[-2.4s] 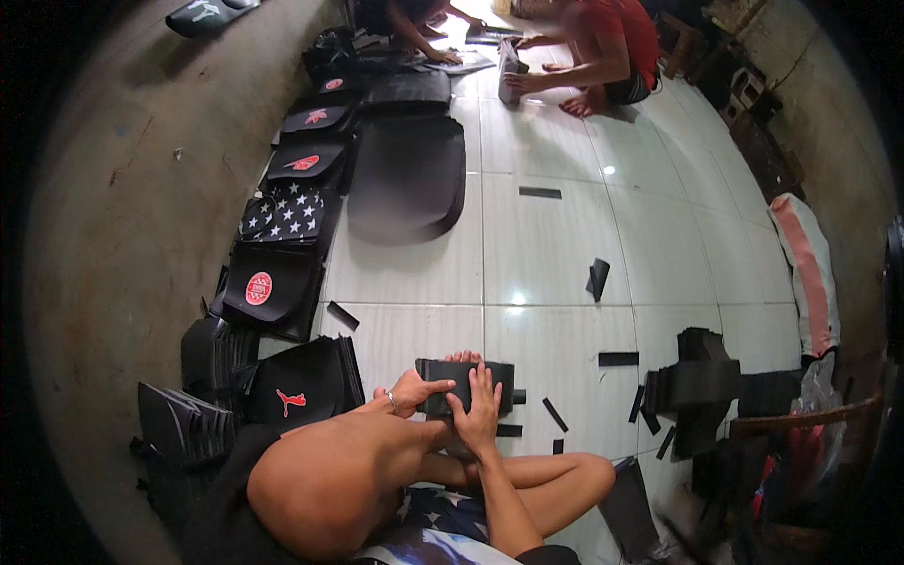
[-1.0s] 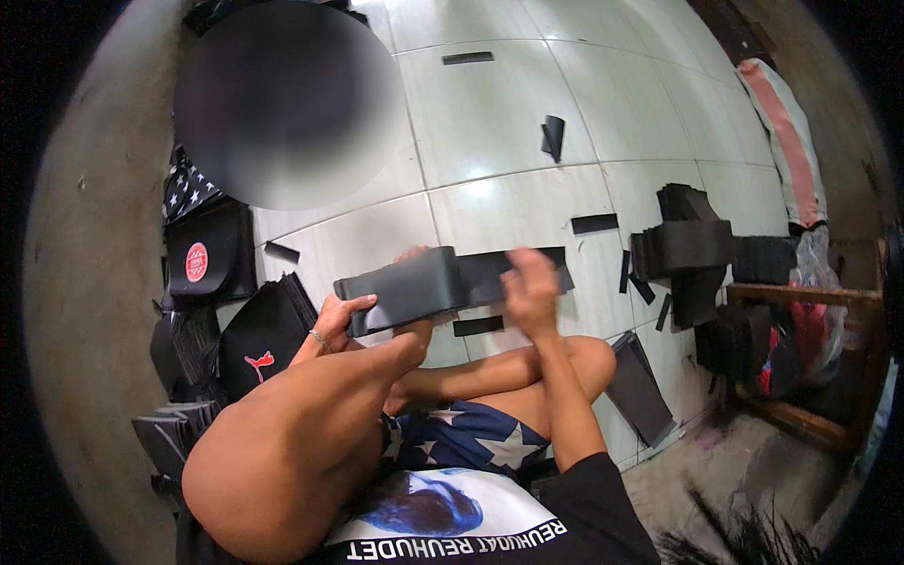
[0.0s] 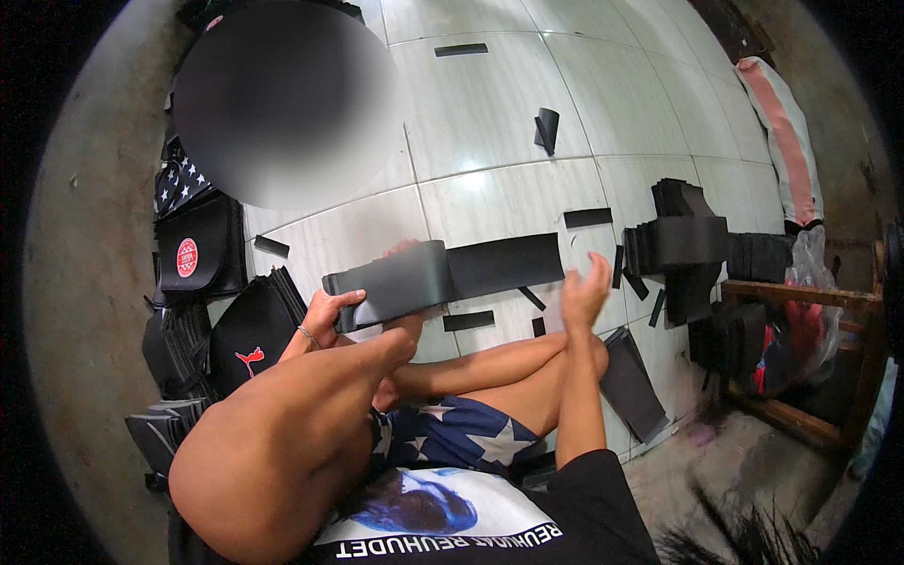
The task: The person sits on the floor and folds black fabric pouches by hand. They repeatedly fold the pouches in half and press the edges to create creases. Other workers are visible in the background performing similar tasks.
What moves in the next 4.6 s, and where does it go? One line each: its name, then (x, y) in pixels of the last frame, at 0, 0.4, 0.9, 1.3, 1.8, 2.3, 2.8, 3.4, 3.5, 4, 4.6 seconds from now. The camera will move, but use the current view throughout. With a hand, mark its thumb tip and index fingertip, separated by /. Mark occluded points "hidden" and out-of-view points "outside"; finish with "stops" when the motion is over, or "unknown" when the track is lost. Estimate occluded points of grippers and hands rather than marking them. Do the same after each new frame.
stack of black fabric strips: (424, 278) (415, 276) (402, 284) (402, 281) (421, 278) (421, 276) (422, 274) (418, 275) (423, 275) (418, 277) (415, 279)
right hand: (568, 269)/(584, 253) (457, 276)/(477, 250) (386, 299)/(412, 261) (397, 288)/(405, 263) (588, 271)/(588, 264) (466, 281)/(481, 252) (519, 271)/(541, 237) (506, 281)/(514, 253) (465, 297)/(467, 271) (472, 297)/(468, 314) (448, 283)/(446, 303)

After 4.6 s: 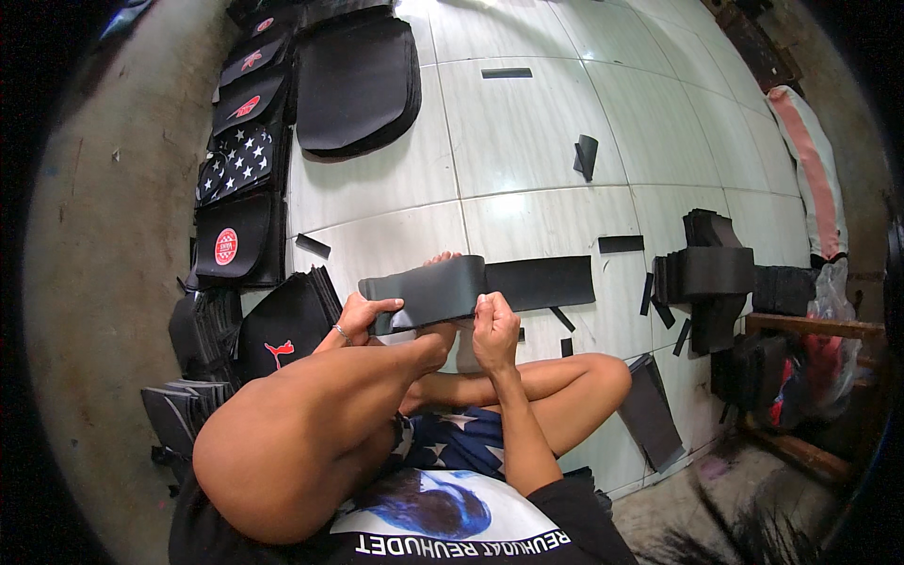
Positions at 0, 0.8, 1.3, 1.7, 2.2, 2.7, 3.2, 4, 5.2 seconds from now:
left hand: (400, 300)/(395, 301) (389, 298)/(389, 292) (402, 296)/(393, 297) (404, 305)/(396, 304) (402, 301)/(397, 297) (403, 300)/(397, 297) (401, 303)/(394, 302) (400, 302)/(395, 298) (398, 291)/(361, 260)
right hand: (484, 295)/(480, 315) (686, 454)/(698, 447) (672, 392)/(712, 376) (424, 303)/(460, 266) (488, 278)/(485, 274) (419, 294)/(447, 261) (536, 269)/(530, 267) (543, 270)/(535, 274) (440, 287)/(446, 271)

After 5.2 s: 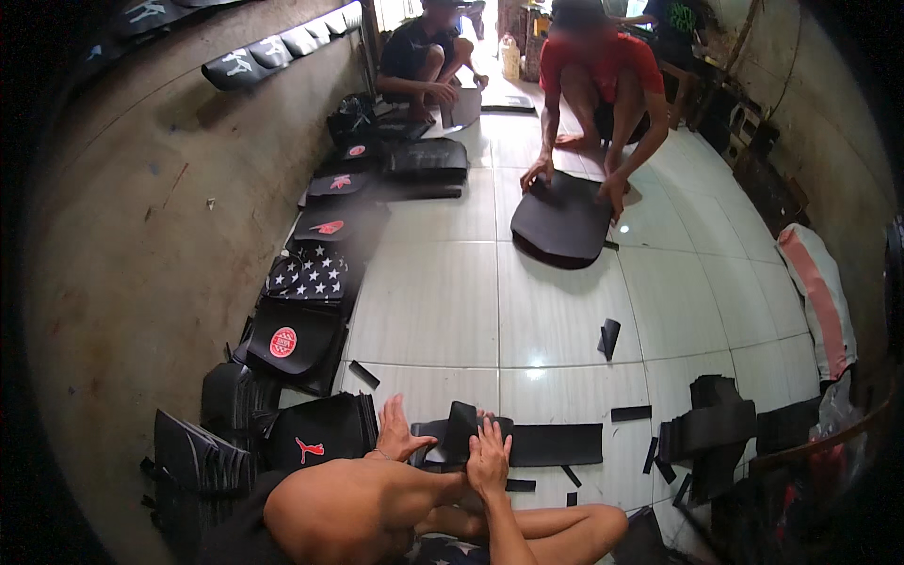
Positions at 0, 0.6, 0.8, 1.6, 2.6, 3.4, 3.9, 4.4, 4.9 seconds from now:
stack of black fabric strips: (466, 441) (489, 438) (483, 437) (484, 440) (489, 443) (479, 441) (471, 441) (473, 442) (480, 441)
left hand: (433, 435)/(405, 402) (458, 430)/(454, 432) (458, 430)/(457, 434) (451, 459)/(450, 463) (447, 434)/(445, 439) (436, 435)/(426, 439) (442, 433)/(442, 427) (443, 440)/(449, 432) (443, 438)/(446, 433)
right hand: (471, 438)/(478, 426) (458, 443)/(469, 431) (470, 439)/(473, 433) (457, 439)/(468, 430) (492, 438)/(498, 430) (465, 445)/(484, 426) (468, 447)/(487, 427) (468, 447)/(487, 427) (451, 443)/(454, 432)

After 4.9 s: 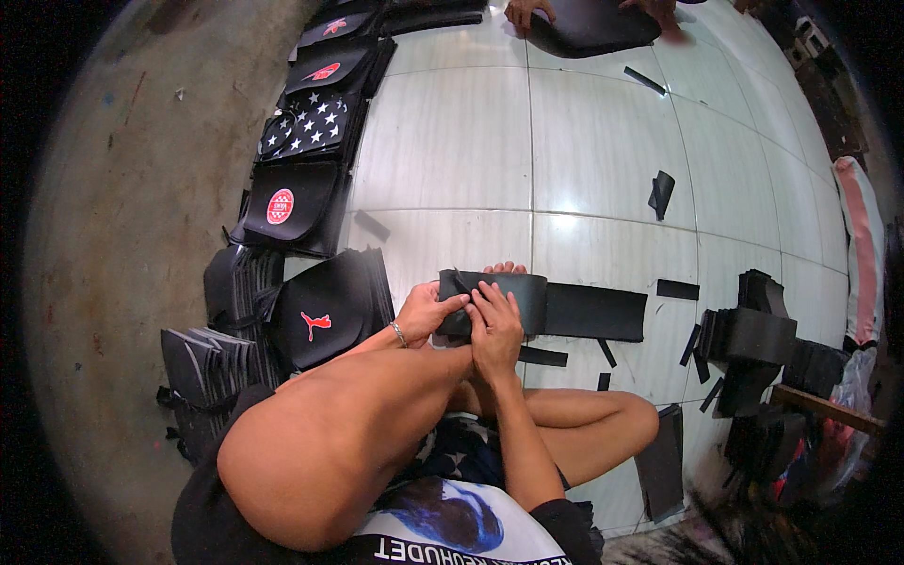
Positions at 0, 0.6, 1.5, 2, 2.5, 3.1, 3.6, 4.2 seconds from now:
right hand: (474, 305)/(478, 290) (508, 305)/(523, 288) (488, 306)/(505, 290) (647, 323)/(652, 319) (499, 302)/(502, 295) (477, 309)/(497, 289) (622, 319)/(630, 313) (604, 313)/(602, 309)

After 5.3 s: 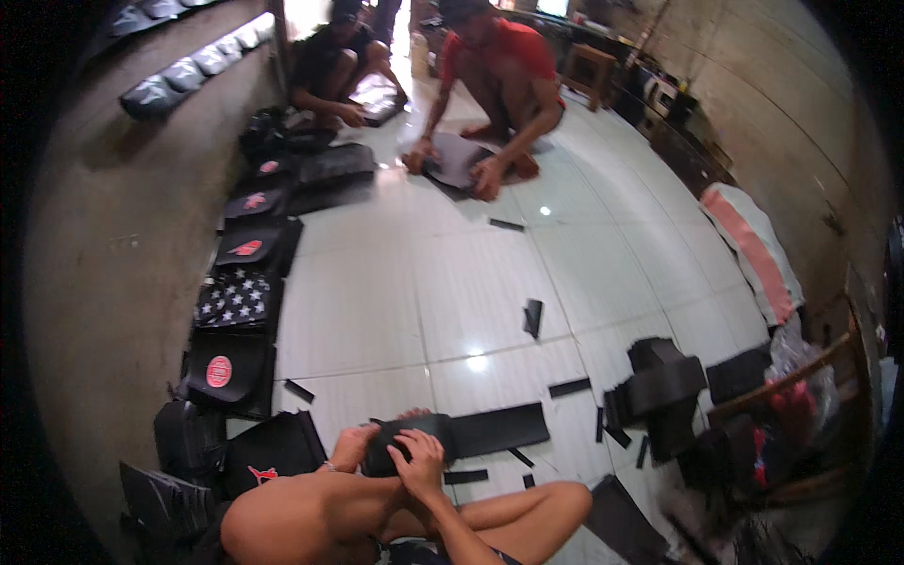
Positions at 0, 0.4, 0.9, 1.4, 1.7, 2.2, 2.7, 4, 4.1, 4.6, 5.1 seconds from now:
left hand: (374, 429)/(380, 435) (380, 432)/(381, 441) (385, 438)/(387, 435) (377, 440)/(374, 434) (381, 438)/(380, 433) (375, 440)/(379, 434) (384, 440)/(385, 436) (384, 439)/(385, 437) (386, 443)/(388, 442) (387, 439)/(385, 439) (399, 451)/(401, 453)
right hand: (391, 446)/(396, 437) (465, 423)/(465, 422) (402, 446)/(401, 434) (470, 424)/(476, 418) (393, 447)/(400, 434) (541, 423)/(540, 422) (430, 434)/(428, 429) (449, 431)/(447, 428) (506, 424)/(512, 421) (402, 445)/(405, 438) (490, 429)/(493, 424)

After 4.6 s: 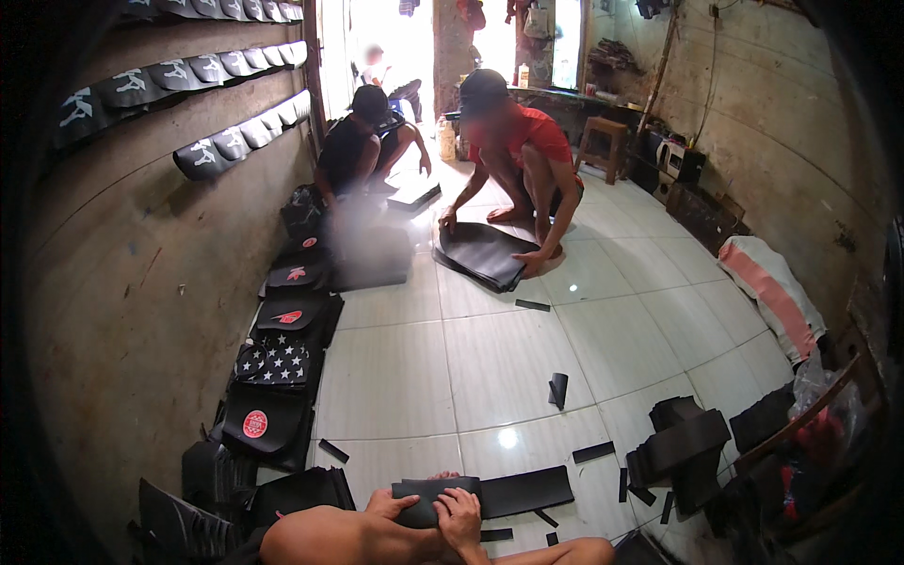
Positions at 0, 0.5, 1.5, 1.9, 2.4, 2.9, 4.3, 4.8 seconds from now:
left hand: (420, 498)/(418, 499) (431, 509)/(433, 511) (423, 497)/(421, 495) (427, 505)/(428, 506) (421, 495)/(422, 494) (411, 493)/(412, 494) (422, 493)/(424, 492) (404, 492)/(403, 491)
right hand: (435, 504)/(438, 498) (520, 491)/(523, 487) (434, 504)/(441, 497) (582, 482)/(582, 480) (431, 500)/(435, 496) (480, 489)/(477, 494) (426, 505)/(437, 496) (591, 487)/(592, 484)

